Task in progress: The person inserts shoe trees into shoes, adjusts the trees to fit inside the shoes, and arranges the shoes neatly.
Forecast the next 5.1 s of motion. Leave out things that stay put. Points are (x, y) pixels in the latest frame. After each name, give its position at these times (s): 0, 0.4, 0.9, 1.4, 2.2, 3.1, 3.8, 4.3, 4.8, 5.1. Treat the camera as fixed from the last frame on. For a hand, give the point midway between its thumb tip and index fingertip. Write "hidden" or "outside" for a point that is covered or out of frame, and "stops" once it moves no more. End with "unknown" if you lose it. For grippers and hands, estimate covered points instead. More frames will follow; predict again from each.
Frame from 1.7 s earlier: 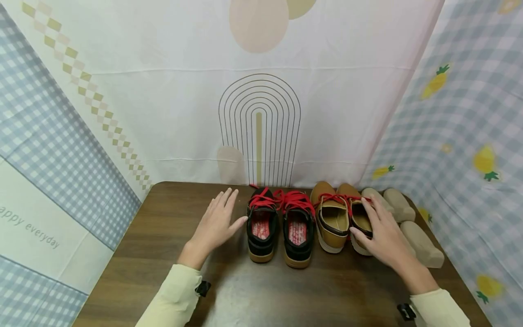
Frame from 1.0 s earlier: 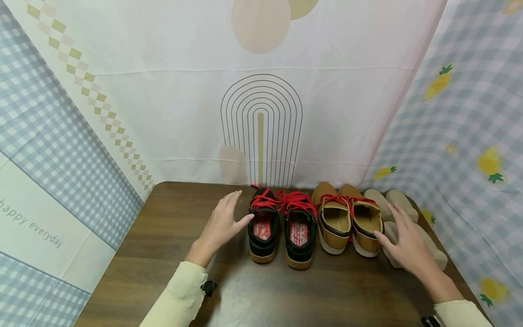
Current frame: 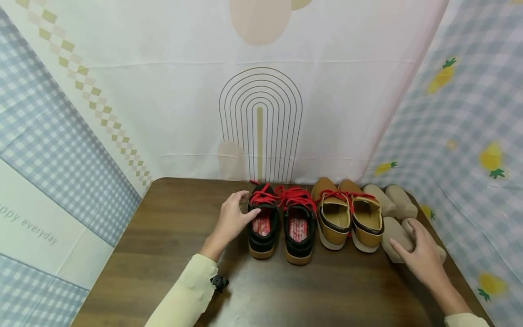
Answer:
beige foam shoe tree: (396, 238) (396, 238) (396, 238) (396, 238) (396, 238) (398, 238) (399, 237) (402, 235) (405, 227) (406, 225)
right hand: (401, 227) (402, 232) (403, 238) (405, 242) (405, 244) (406, 246) (409, 245) (413, 243) (417, 236) (419, 233)

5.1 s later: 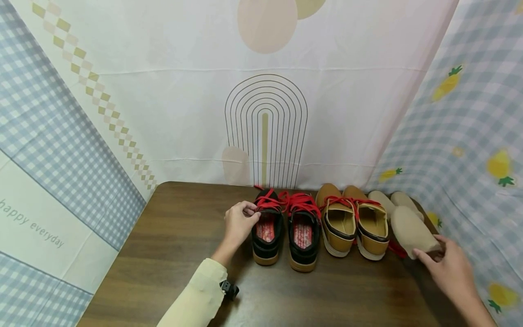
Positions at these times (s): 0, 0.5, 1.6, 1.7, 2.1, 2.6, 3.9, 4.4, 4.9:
beige foam shoe tree: (413, 232) (408, 225) (379, 214) (376, 214) (370, 214) (357, 213) (331, 215) (324, 218) (315, 220)
right hand: (426, 241) (419, 235) (392, 223) (390, 222) (383, 221) (371, 219) (346, 221) (339, 224) (330, 226)

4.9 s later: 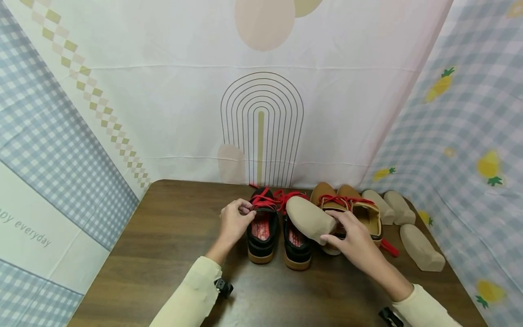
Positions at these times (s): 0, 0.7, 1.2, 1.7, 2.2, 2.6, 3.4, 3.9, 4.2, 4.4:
beige foam shoe tree: (310, 219) (300, 222) (296, 225) (295, 226) (291, 228) (288, 229) (286, 229) (280, 231) stops
right hand: (325, 225) (315, 228) (311, 231) (310, 232) (306, 232) (302, 232) (296, 230) (288, 231) (285, 232) (284, 232)

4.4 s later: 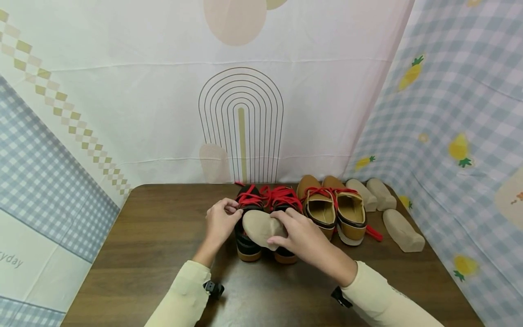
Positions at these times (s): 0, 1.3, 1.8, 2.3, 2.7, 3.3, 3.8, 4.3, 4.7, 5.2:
beige foam shoe tree: (264, 228) (257, 226) (255, 226) (254, 225) (253, 225) (253, 224) (253, 224) (252, 222) stops
right hand: (271, 228) (261, 226) (259, 224) (256, 222) (254, 221) (255, 218) (252, 217) stops

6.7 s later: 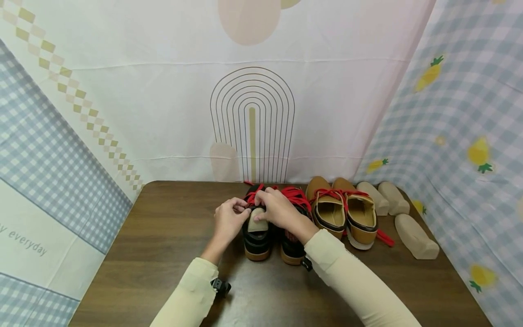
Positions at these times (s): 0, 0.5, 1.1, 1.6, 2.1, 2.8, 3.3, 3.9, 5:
left hand: (251, 207) (251, 207) (251, 207) (251, 207) (251, 207) (251, 207) (251, 207) (252, 208) (275, 206)
right hand: (257, 214) (257, 212) (258, 213) (259, 212) (260, 212) (261, 212) (269, 209) (292, 207) (341, 216)

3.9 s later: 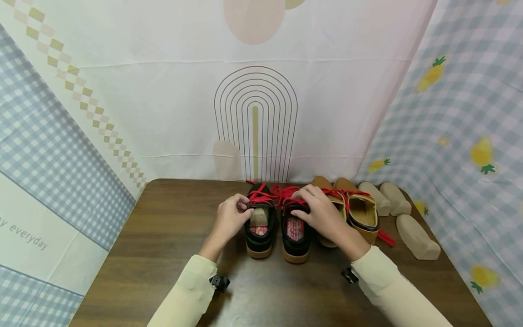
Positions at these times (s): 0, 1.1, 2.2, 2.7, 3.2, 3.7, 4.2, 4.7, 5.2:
left hand: (253, 206) (277, 204) (291, 204) stops
right hand: (293, 206) (343, 215) (387, 222) (400, 226) (410, 228) (416, 235) (427, 239) stops

